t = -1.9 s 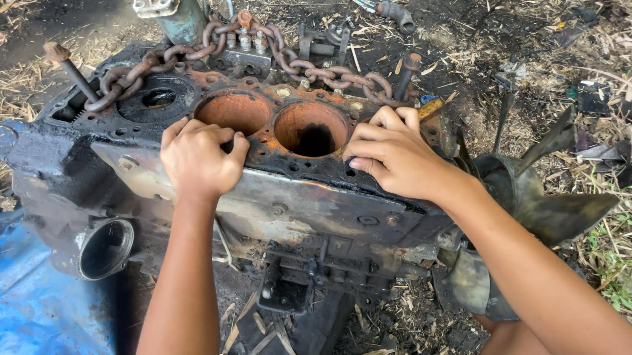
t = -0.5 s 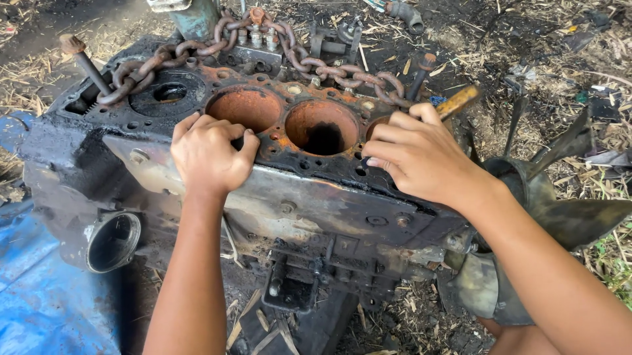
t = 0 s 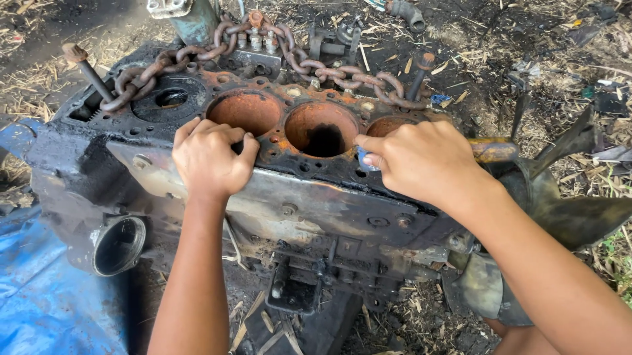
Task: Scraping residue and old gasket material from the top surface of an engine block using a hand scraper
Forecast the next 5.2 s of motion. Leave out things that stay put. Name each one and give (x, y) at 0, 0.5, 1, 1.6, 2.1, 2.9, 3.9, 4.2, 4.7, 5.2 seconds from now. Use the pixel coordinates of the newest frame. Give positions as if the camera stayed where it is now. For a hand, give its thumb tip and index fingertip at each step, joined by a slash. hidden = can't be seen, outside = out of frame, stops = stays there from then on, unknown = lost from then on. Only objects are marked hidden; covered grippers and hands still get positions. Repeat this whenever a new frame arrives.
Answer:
wooden-handled metal scraper: (474, 150) (481, 170) (483, 195) (476, 220) (377, 157) (462, 162) (439, 149) (421, 159) (459, 170) (471, 183)
right hand: (373, 157)/(368, 149) (375, 163)/(383, 167) (381, 166)/(382, 162) (378, 172)/(385, 158) (385, 156)/(384, 150) (451, 175)/(435, 160) (420, 166)/(406, 153) (426, 201)/(424, 155) (477, 158)/(505, 144) (467, 172)/(501, 163)

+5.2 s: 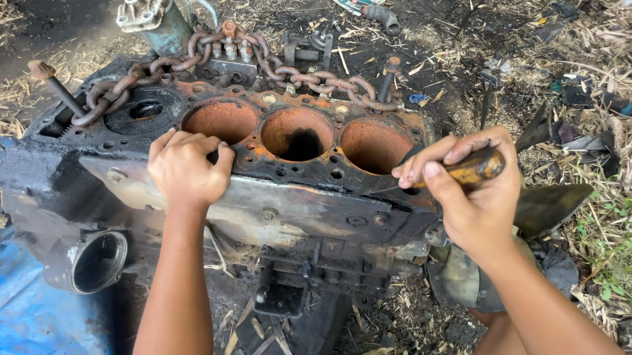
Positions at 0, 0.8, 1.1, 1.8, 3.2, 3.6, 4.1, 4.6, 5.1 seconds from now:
wooden-handled metal scraper: (433, 177) (420, 171) (406, 165) (397, 155) (358, 97) (338, 93) (333, 96) stops
right hand: (429, 166)/(458, 155) (424, 160)/(450, 147) (409, 150)/(432, 142) (395, 140)/(417, 133) (378, 45)/(352, 37) (351, 36)/(324, 43) (338, 38)/(313, 50) (330, 39)/(303, 54) (330, 43)/(309, 63)

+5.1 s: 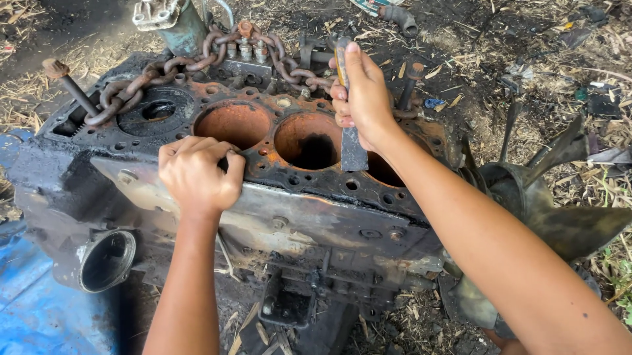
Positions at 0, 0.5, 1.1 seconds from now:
wooden-handled metal scraper: (349, 105) (355, 106) (356, 116)
right hand: (352, 45)/(328, 65) (371, 43)/(343, 60) (367, 54)/(341, 72)

